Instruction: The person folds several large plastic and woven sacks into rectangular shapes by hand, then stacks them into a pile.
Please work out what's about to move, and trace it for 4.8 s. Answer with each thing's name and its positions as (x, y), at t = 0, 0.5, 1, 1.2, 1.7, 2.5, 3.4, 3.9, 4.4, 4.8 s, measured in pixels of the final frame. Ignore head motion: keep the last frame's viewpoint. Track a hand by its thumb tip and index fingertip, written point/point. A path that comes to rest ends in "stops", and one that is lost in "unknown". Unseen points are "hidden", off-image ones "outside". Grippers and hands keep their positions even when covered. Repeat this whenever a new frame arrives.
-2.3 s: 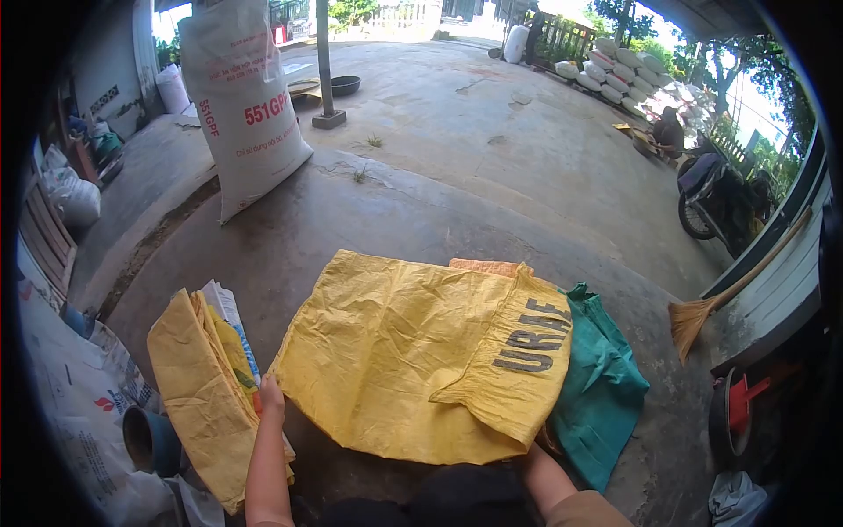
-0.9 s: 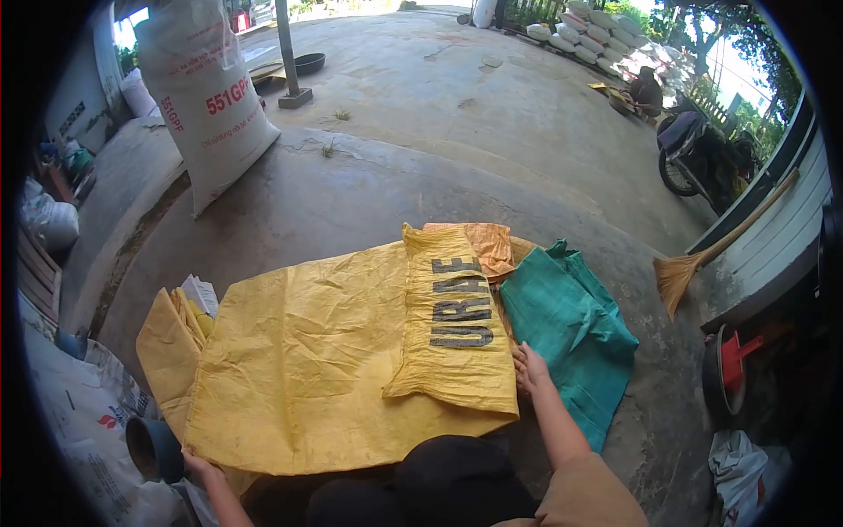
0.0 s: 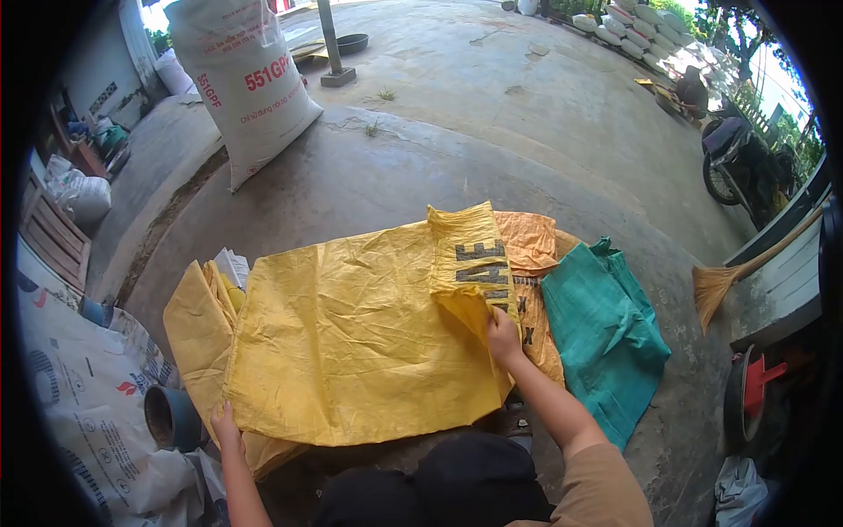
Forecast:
yellow woven sack with black URAE print: (371, 336) (462, 298) (454, 308) (453, 309) (411, 326) (379, 320) (384, 320) (399, 314) (398, 296) (407, 310)
left hand: (227, 401)/(223, 398) (261, 389)/(257, 385) (307, 403)/(305, 398) (307, 403)/(307, 397) (306, 406)/(306, 393) (308, 397)/(308, 395) (322, 415)/(296, 391) (311, 405)/(300, 385) (271, 320)/(263, 303) (332, 402)/(350, 416)
right hand: (489, 316)/(489, 309) (681, 253)/(672, 251) (644, 281)/(637, 286) (639, 272)/(633, 278) (400, 285)/(393, 261) (375, 385)/(366, 368) (477, 348)/(493, 338) (504, 322)/(508, 321) (548, 262)/(540, 266) (431, 397)/(425, 393)

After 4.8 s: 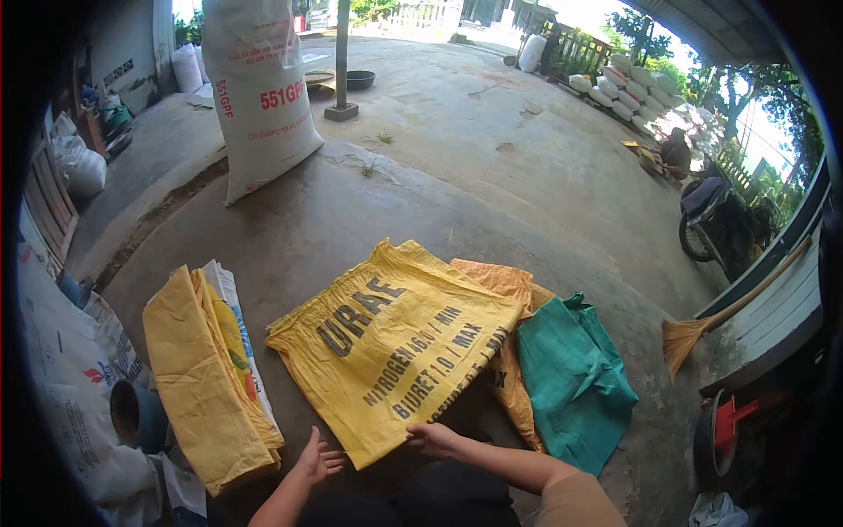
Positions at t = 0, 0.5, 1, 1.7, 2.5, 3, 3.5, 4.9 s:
yellow woven sack with black URAE print: (393, 345) (383, 348) (384, 345) (382, 351) (388, 352) (390, 350) (379, 341) (417, 355)
left hand: (312, 426)/(326, 441) (323, 444)/(326, 441) (317, 449)/(320, 445) (315, 454)/(317, 451) (304, 451)/(306, 448) (311, 450)/(314, 448) (352, 459)/(358, 462) (357, 424)/(363, 419)
right hand: (409, 428)/(403, 424) (424, 398)/(421, 396) (475, 364)/(474, 371) (497, 348)/(501, 351) (509, 344)/(513, 348) (496, 358)/(499, 362) (408, 379)/(410, 374) (457, 334)/(454, 311)

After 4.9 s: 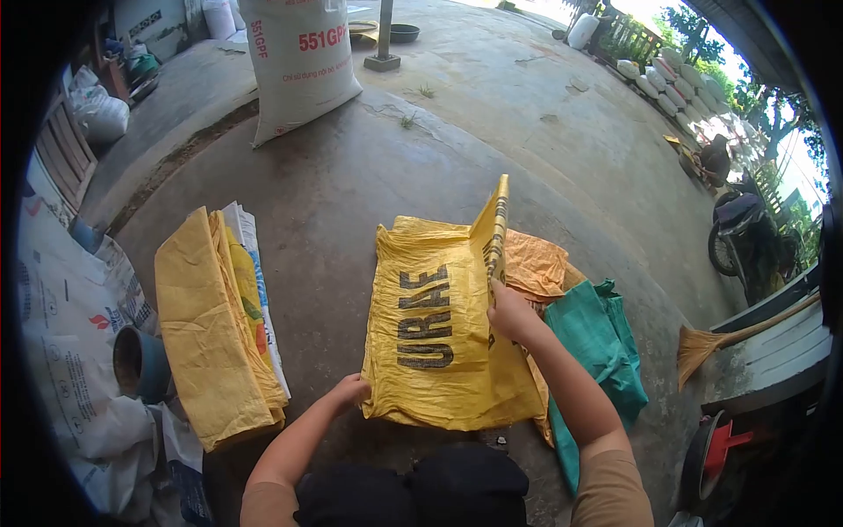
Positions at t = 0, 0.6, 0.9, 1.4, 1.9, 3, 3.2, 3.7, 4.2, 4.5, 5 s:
yellow woven sack with black URAE print: (445, 323) (405, 315) (409, 322) (403, 328) (396, 298) (413, 331) stops
left hand: (370, 389)/(376, 383) (355, 361)/(377, 367) (370, 390)/(367, 381) (339, 385)/(338, 371) (321, 339)/(320, 320) (373, 399)/(389, 383) (369, 401)/(387, 386) (343, 411)/(358, 393) (338, 412)/(348, 394) (338, 411)/(353, 395) (370, 423)/(371, 397)
right hand: (493, 306)/(493, 281) (385, 346)/(390, 323) (441, 343)/(461, 333) (430, 355)/(423, 347) (417, 338)/(416, 313) (452, 358)/(451, 357) (471, 348)/(473, 347) (511, 336)/(508, 341) (517, 331)/(517, 332) (500, 348)/(497, 350) (447, 340)/(447, 327)

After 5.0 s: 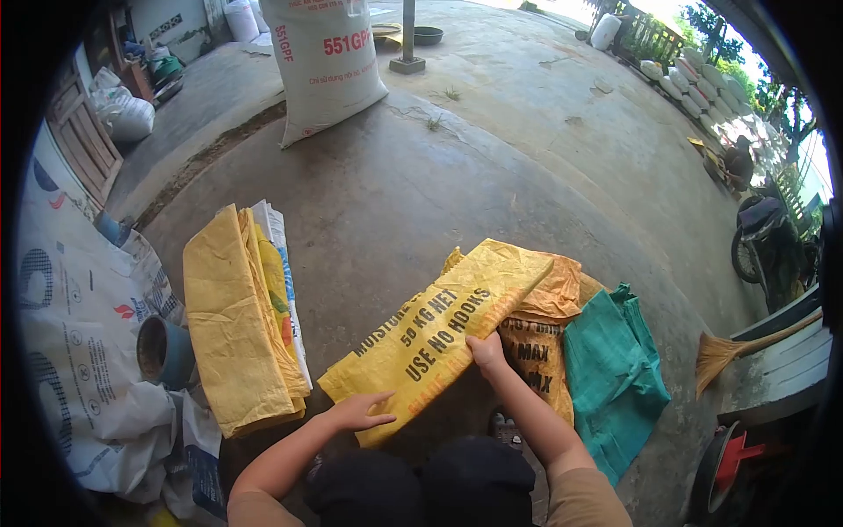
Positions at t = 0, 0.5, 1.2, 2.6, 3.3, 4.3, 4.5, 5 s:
yellow woven sack with black URAE print: (435, 332) (367, 287) (221, 308) (223, 314) (216, 324) (233, 308) stops
left hand: (388, 415)/(391, 390) (344, 360)/(349, 345) (190, 348)/(176, 348) (301, 394)/(286, 366) (283, 411)/(272, 382) unknown
right hand: (467, 337)/(468, 325) (365, 306)/(355, 293) (211, 290)/(221, 268) (476, 390)/(487, 378) (479, 385)/(487, 377) (496, 384)/(503, 377) (492, 385)/(500, 378) (561, 379)/(576, 353)

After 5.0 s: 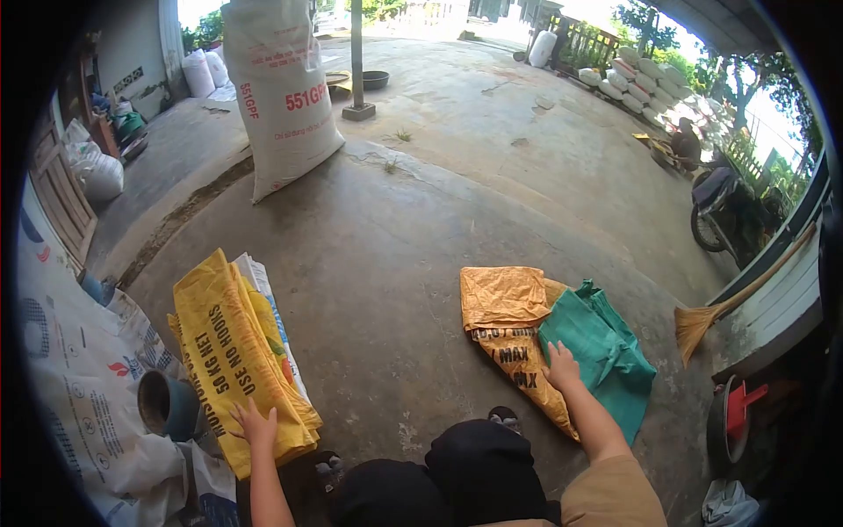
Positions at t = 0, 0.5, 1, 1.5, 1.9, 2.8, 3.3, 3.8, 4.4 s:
green woven sack: (601, 356) (601, 356) (607, 359) (575, 316) (520, 342) (471, 356) (493, 340) (434, 373) (452, 355)
left hand: (276, 414)/(250, 400) (324, 432)/(298, 401) (318, 433)/(296, 404) (337, 401)/(319, 373) (332, 407)/(315, 383) (371, 381)/(354, 376) (340, 335)/(353, 345) (295, 398)/(294, 378) (254, 337)/(257, 336)
right hand: (542, 370)/(551, 345) (543, 374)/(555, 365) (561, 362)/(560, 361) (484, 330)/(481, 316) (550, 348)/(569, 332) (546, 352)/(564, 346) (453, 334)/(452, 300) (494, 362)/(503, 351) (545, 309)/(539, 295)

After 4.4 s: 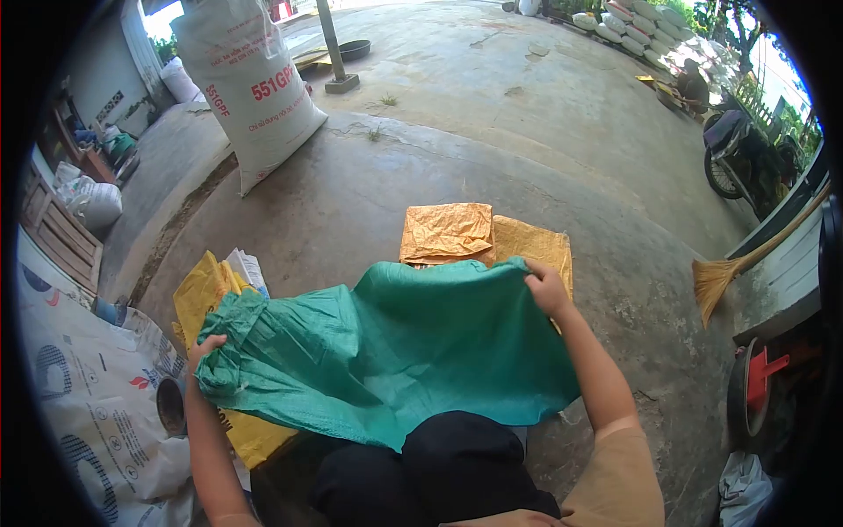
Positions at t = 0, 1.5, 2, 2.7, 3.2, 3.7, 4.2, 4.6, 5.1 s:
green woven sack: (395, 349) (439, 305) (455, 304) (413, 326) (361, 326) (356, 338) (379, 338) (387, 331) (386, 333)
left hand: (224, 340)/(229, 337) (303, 387)/(294, 377) (294, 382)/(288, 373) (315, 394)/(315, 389) (294, 384)/(305, 382) (329, 409)/(303, 391) (336, 337)/(330, 339) (368, 332)/(356, 342) (365, 338)/(360, 341)
right hand: (530, 277)/(523, 261) (566, 336)/(573, 345) (621, 324)/(621, 320) (580, 283)/(582, 275) (347, 411)/(329, 415) (375, 413)/(359, 401) (474, 354)/(483, 333) (478, 353)/(487, 338) (481, 353)/(488, 338)

